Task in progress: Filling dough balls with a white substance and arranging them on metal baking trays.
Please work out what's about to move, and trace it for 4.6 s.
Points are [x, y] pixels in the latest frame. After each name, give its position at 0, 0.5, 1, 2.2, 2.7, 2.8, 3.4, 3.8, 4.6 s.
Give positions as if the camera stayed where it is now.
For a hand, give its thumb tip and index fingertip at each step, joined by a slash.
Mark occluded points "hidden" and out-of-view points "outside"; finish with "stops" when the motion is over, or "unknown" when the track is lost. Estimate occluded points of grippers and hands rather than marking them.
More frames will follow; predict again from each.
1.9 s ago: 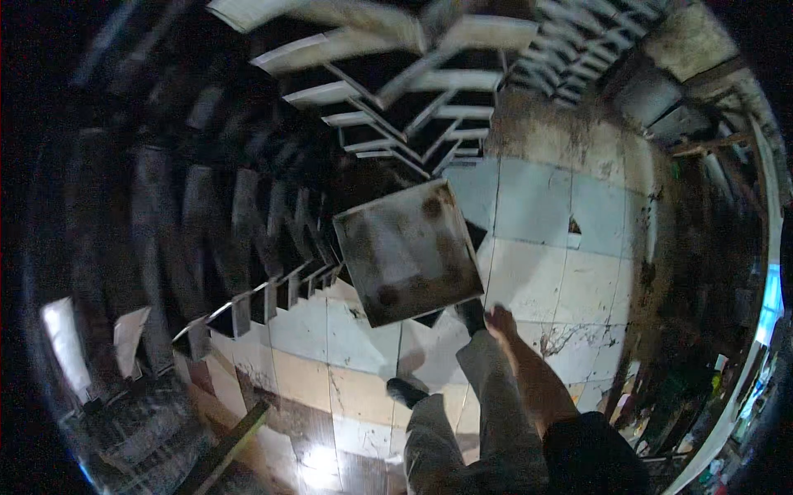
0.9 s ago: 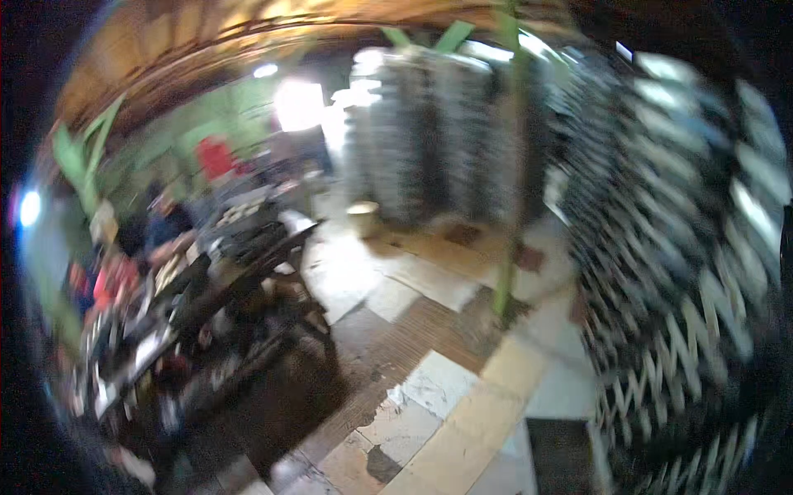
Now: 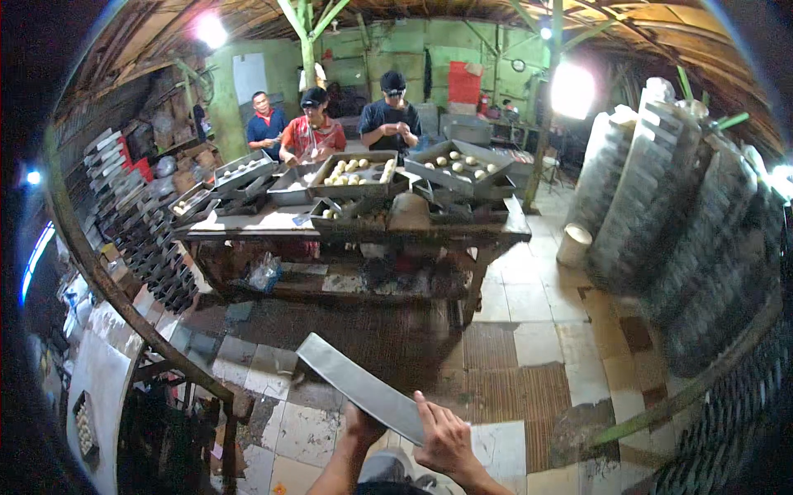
empty square metal baking tray: [365, 389] [534, 366] [583, 255] [445, 181] [450, 173] [454, 173] [459, 168] [457, 159] [465, 160]
left hand: [348, 391]/[377, 382] [389, 311]/[401, 309] [512, 231]/[511, 233] [445, 192]/[432, 204] [423, 204]/[412, 206] [417, 215]/[412, 213] [421, 200]/[409, 206] [452, 190]/[432, 193] [456, 201]/[438, 198]
right hand: [422, 439]/[423, 392] [572, 354]/[578, 351] [630, 316]/[630, 316] [504, 208]/[501, 208] [503, 200]/[501, 202] [506, 202]/[502, 202] [510, 197]/[506, 196] [505, 163]/[503, 163] [512, 172]/[506, 164]

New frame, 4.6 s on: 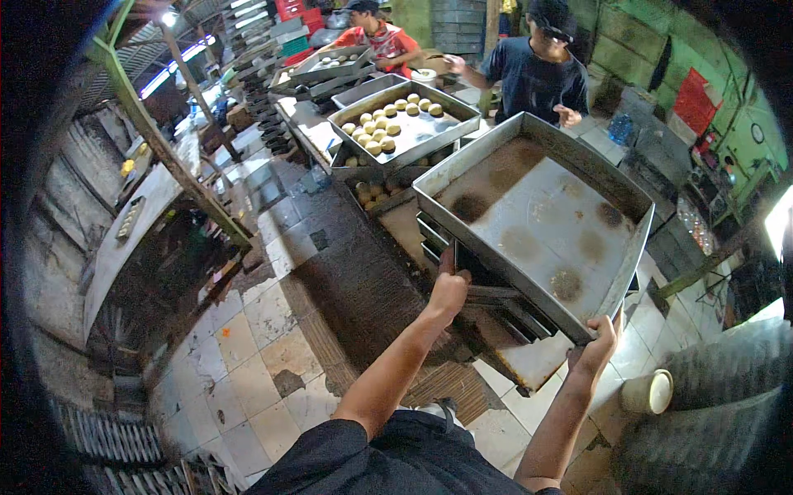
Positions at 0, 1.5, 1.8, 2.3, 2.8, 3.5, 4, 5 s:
empty square metal baking tray: [540, 223] [561, 163] stops
pale dough ball: hidden [385, 141] [385, 141] [385, 141] [402, 161] [290, 135] [262, 134] [294, 126]
left hand: [466, 276]/[457, 246] [302, 276]/[303, 275] [301, 233]/[306, 235] [287, 202]/[294, 206] [279, 225]/[284, 233] [281, 131]/[290, 134] [260, 131]/[267, 132] [294, 116]/[297, 121]
right hand: [596, 322]/[615, 291] [433, 215]/[454, 201] [436, 205]/[443, 208] [363, 154]/[372, 153] [399, 161]/[412, 169] [282, 134]/[286, 127] [254, 131]/[258, 128] [373, 115]/[376, 117]

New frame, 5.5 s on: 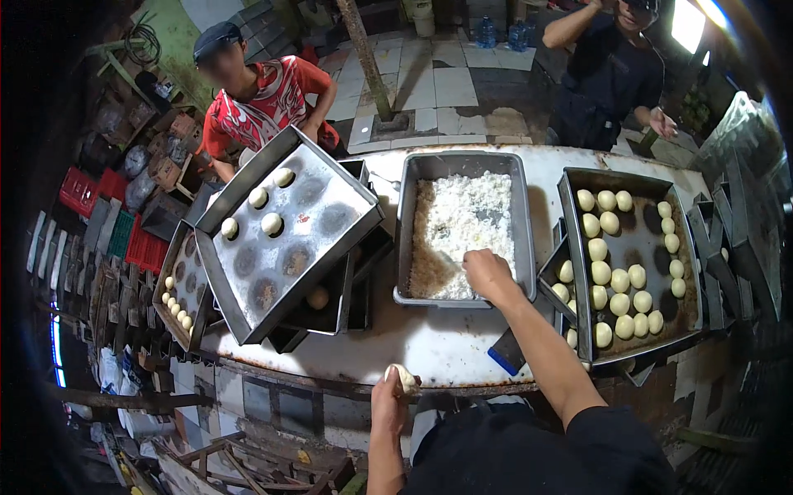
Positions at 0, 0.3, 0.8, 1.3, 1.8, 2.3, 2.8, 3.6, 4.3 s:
pale dough ball: [401, 379] [376, 362] [433, 283] [415, 312] [446, 455] [559, 477] [668, 442] [675, 389] [779, 278]
metal spoon: [467, 260] [460, 263] [449, 269] [485, 276] [497, 263] [497, 263] [497, 263] [497, 263] hidden
left hand: [389, 370]/[403, 370] [358, 351]/[376, 350] [410, 276]/[433, 271] [391, 319]/[413, 305] [431, 464]/[449, 448] [565, 480]/[570, 470] [681, 439]/[680, 434] [696, 383]/[685, 385] [744, 332]/[751, 308]
right hand: [477, 267]/[475, 267] [435, 282]/[434, 283] [469, 278]/[466, 276] [497, 259]/[495, 251] [466, 482]/[443, 468] outside [678, 456]/[684, 448] [685, 393]/[689, 385] unknown

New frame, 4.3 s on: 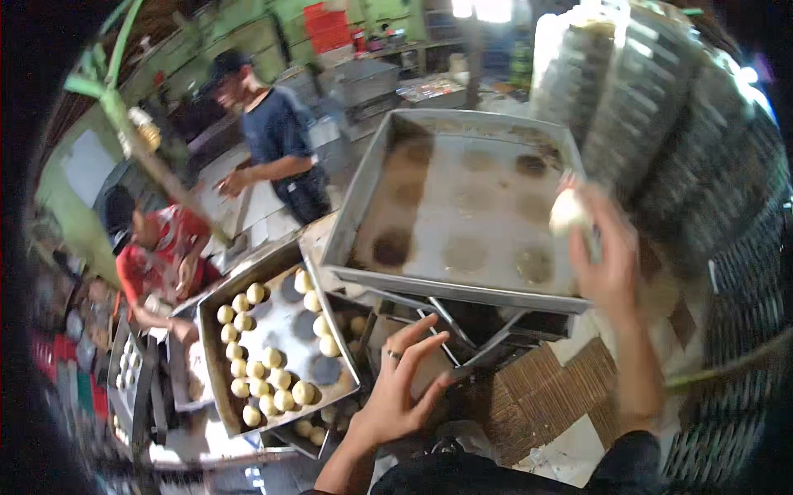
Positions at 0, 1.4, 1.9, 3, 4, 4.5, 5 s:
pale dough ball: [569, 213] [542, 204] stops
pale dough ball: [330, 345] outside [211, 485] [185, 447] [180, 408] outside outside
metal spoon: hidden hidden hidden hidden [195, 391] [176, 425] hidden
left hand: [447, 378]/[442, 335] outside [195, 480]/[201, 478] [170, 441]/[178, 442] [157, 410]/[168, 401] [217, 494]/[227, 490] outside
right hand: [576, 234]/[576, 188] outside [222, 370]/[222, 366] [203, 392]/[205, 389] [202, 388]/[197, 377] outside/[216, 492] outside

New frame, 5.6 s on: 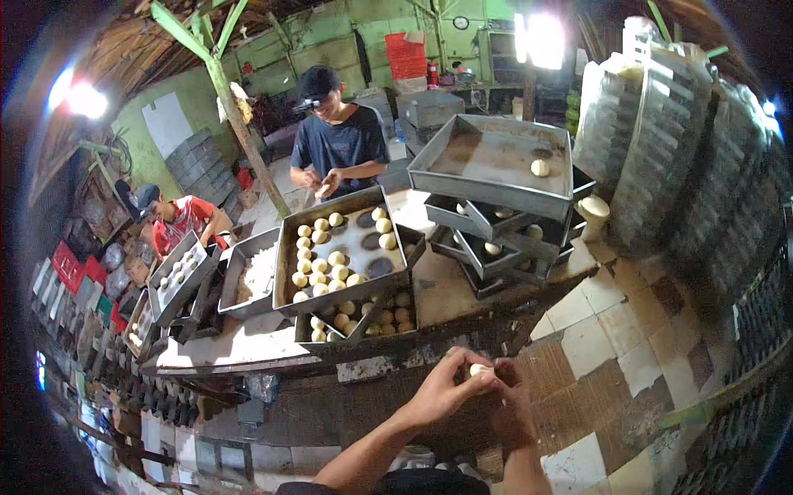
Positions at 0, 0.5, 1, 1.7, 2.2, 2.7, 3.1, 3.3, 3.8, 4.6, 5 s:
pale dough ball: [480, 371] [402, 323] [381, 304] [485, 249] [540, 223] [551, 203] [540, 144] stops
left hand: [487, 373]/[483, 360] [386, 319]/[395, 306] [357, 287]/[372, 296] [484, 237]/[488, 213] [581, 217]/[587, 198] [516, 223]/[461, 200] [506, 298]/[510, 306] [450, 305]/[455, 312] [347, 385]/[362, 391] [449, 422]/[441, 423] [501, 471]/[499, 481]
right hand: [483, 380]/[493, 364] [389, 313]/[395, 303] [372, 298]/[375, 291] [489, 241]/[472, 236] [577, 220]/[548, 208] [564, 188]/[548, 171] [534, 129]/[530, 116] [549, 151]/[537, 136] [352, 265]/[355, 258] [338, 349]/[340, 343] [366, 433]/[374, 431]

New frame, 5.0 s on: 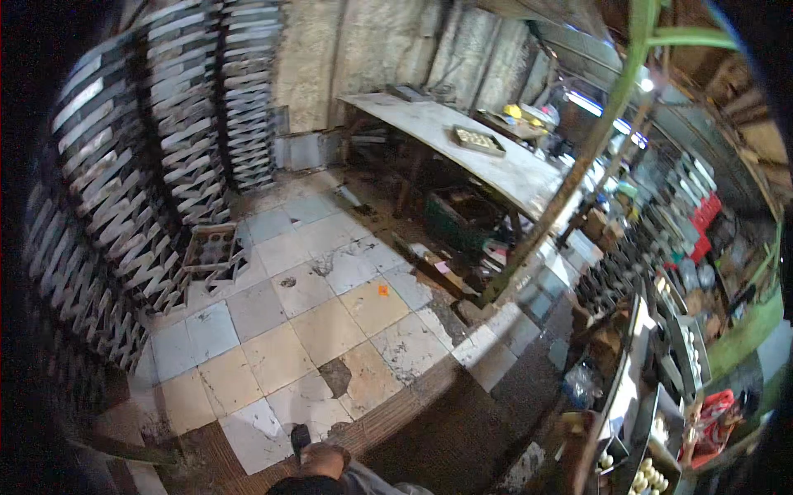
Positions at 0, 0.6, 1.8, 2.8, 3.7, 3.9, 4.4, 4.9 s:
pale dough ball: hidden hidden [390, 186] [517, 232] [560, 311] [591, 323] [617, 386] [580, 438]
left hand: [380, 451]/[370, 437] [256, 360]/[268, 364] [385, 184]/[394, 191] [520, 224]/[515, 239] [575, 310]/[563, 316] [602, 321]/[595, 331] [619, 384]/[618, 393] [581, 441]/[573, 445]
right hand: [541, 434]/[531, 439] [361, 335]/[377, 336] [389, 186]/[392, 184] [515, 227]/[519, 232] [540, 352]/[538, 359] [601, 386]/[598, 394] [627, 387]/[623, 394] [566, 459]/[555, 467]

